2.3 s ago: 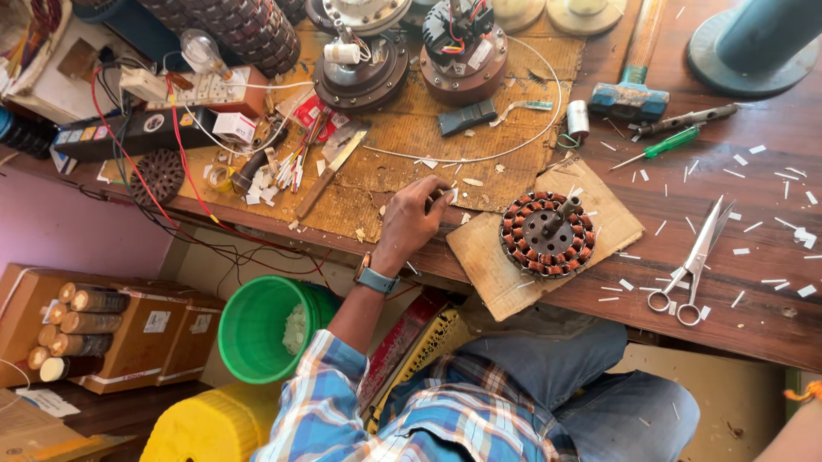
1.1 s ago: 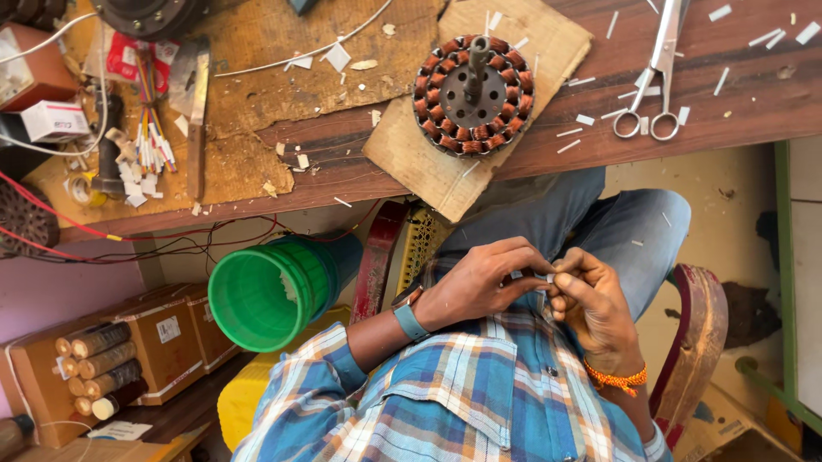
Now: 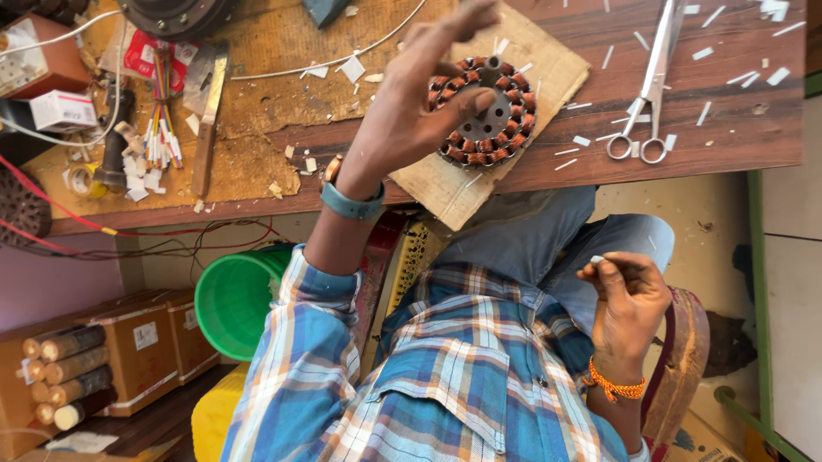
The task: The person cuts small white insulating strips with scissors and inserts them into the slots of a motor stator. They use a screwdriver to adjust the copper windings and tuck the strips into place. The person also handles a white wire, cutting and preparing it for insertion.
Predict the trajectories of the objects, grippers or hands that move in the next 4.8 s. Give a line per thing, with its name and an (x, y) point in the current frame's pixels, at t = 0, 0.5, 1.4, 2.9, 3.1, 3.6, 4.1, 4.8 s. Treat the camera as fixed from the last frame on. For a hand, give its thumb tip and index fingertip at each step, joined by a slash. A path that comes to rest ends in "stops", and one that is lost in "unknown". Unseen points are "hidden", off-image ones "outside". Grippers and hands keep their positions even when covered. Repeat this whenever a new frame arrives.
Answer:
motor stator with copper windings and shaft: (482, 112) (479, 115) (470, 113) (465, 109) (466, 112) stops
small white insulating strip: (597, 259) (586, 232) (514, 173) (499, 161) (500, 163) (485, 160) hidden hidden
left hand: (482, 89)/(483, 15) (491, 134)/(494, 80) (438, 124)/(421, 131) (457, 165)/(438, 157) (455, 174)/(434, 170) (446, 181)/(428, 172) (438, 186)/(421, 177) (441, 179)/(417, 176)
right hand: (603, 260)/(609, 256) (596, 231)/(598, 227) (522, 172)/(527, 167) (498, 168)/(504, 167) (500, 167)/(510, 167) (486, 165)/(493, 163) (492, 162)/(490, 152) (499, 156)/(491, 140)

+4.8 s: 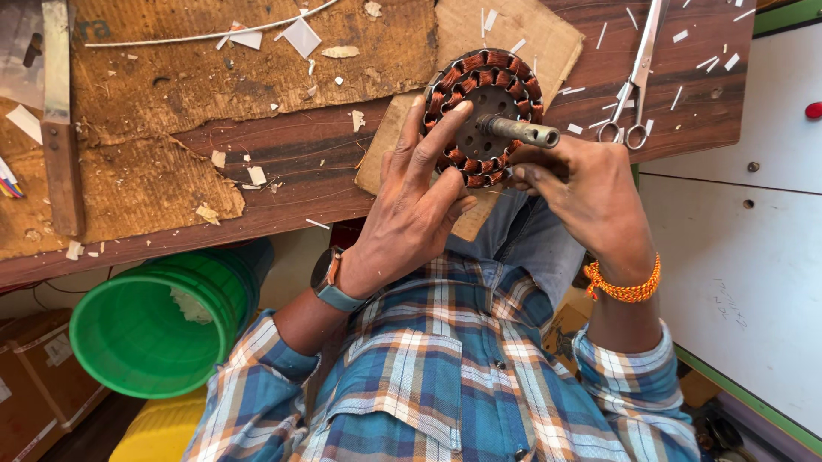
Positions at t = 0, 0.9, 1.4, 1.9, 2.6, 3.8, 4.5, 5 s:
motor stator with copper windings and shaft: (484, 119) (487, 117) (486, 120) (486, 118) (497, 116) (516, 130) (519, 141) (519, 141)
left hand: (472, 198)/(446, 198) (475, 195)/(455, 193) (470, 199)/(452, 198) (477, 201)/(451, 203) (502, 182)/(476, 171) (514, 184)/(488, 193) (502, 240)/(479, 241) (520, 264)/(510, 262)
right hand: (527, 165)/(516, 146) (512, 173)/(522, 166) (522, 159)/(532, 148) (524, 165)/(536, 155) (545, 170)/(552, 167) (492, 191)/(496, 169) (582, 209)/(584, 193) (530, 257)/(531, 250)

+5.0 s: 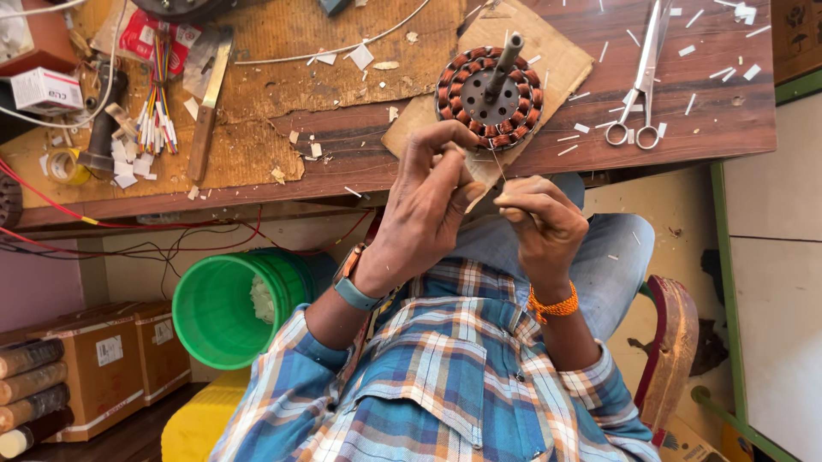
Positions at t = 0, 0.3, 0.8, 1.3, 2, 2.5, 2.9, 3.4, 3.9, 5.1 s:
motor stator with copper windings and shaft: (489, 98) (489, 98) (493, 103) (496, 96) (493, 88) (488, 86) (484, 81) stops
left hand: (470, 183)/(458, 176) (406, 141)/(393, 146) (501, 176)/(508, 144) (516, 158)/(516, 118) (515, 155)/(531, 113) (509, 155)/(527, 110) (509, 156)/(525, 105) (511, 159)/(527, 109) (512, 154)/(520, 100) (505, 152)/(509, 140)
right hand: (501, 204)/(504, 199) (573, 209)/(558, 202) (564, 211)/(548, 212) (595, 213)/(576, 217) (601, 181)/(589, 191) (558, 172)/(552, 191) (553, 155)/(545, 173) (546, 159)/(538, 176) (543, 160)/(533, 178) (552, 152)/(543, 155)

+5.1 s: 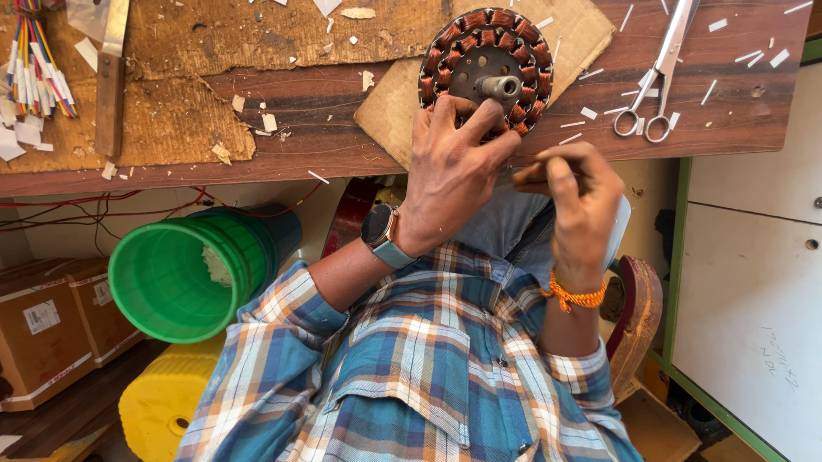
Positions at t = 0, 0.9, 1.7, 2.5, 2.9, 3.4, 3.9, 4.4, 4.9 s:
left hand: (502, 155)/(509, 144) (499, 160)/(512, 150) (498, 160)/(510, 154) (499, 163)/(507, 152) (495, 158)/(503, 145) (499, 159)/(510, 149) (501, 161)/(511, 153) (487, 163)/(501, 158) (463, 165)/(468, 160)
right hand: (555, 161)/(543, 159) (496, 245)/(496, 215) (501, 229)/(503, 187) (499, 220)/(503, 171) (496, 231)/(493, 175) (548, 240)/(555, 190) (517, 164)/(521, 160) (650, 106)/(642, 112) (564, 41)/(552, 46)

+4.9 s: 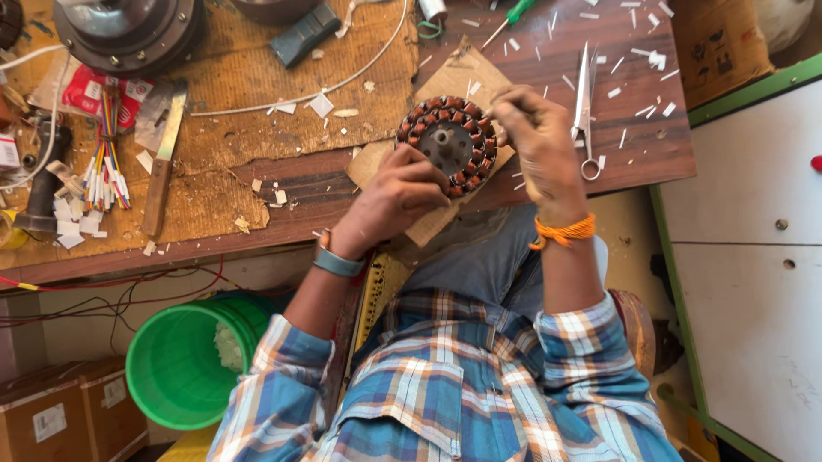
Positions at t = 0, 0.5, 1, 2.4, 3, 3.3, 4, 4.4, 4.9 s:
left hand: (440, 209)/(443, 204) (450, 195)/(449, 156) (451, 196)/(447, 194) (479, 195)/(473, 171) (479, 187)/(464, 145) (478, 186)/(464, 141) (481, 187)/(469, 144) (474, 189)/(469, 148) (476, 185)/(472, 159)
right hand: (498, 108)/(492, 112) (501, 178)/(500, 185) (475, 206)/(478, 200) (515, 231)/(513, 234) (500, 199)/(506, 207) (480, 195)/(488, 194) (486, 188)/(491, 188) stops

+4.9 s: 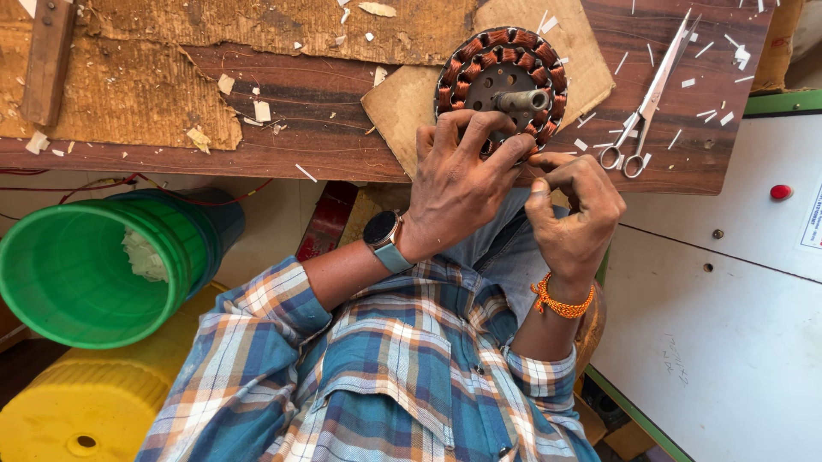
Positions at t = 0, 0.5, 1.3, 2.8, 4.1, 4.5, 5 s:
left hand: (520, 169)/(530, 139) (518, 171)/(528, 144) (515, 167)/(523, 143) (518, 174)/(528, 156) (516, 178)/(520, 178) stops
right hand: (538, 180)/(544, 180) (538, 178)/(546, 182) (530, 156)/(537, 147) (534, 176)/(537, 169) (538, 204)/(552, 166) (520, 200)/(537, 190) (503, 271)/(498, 206)

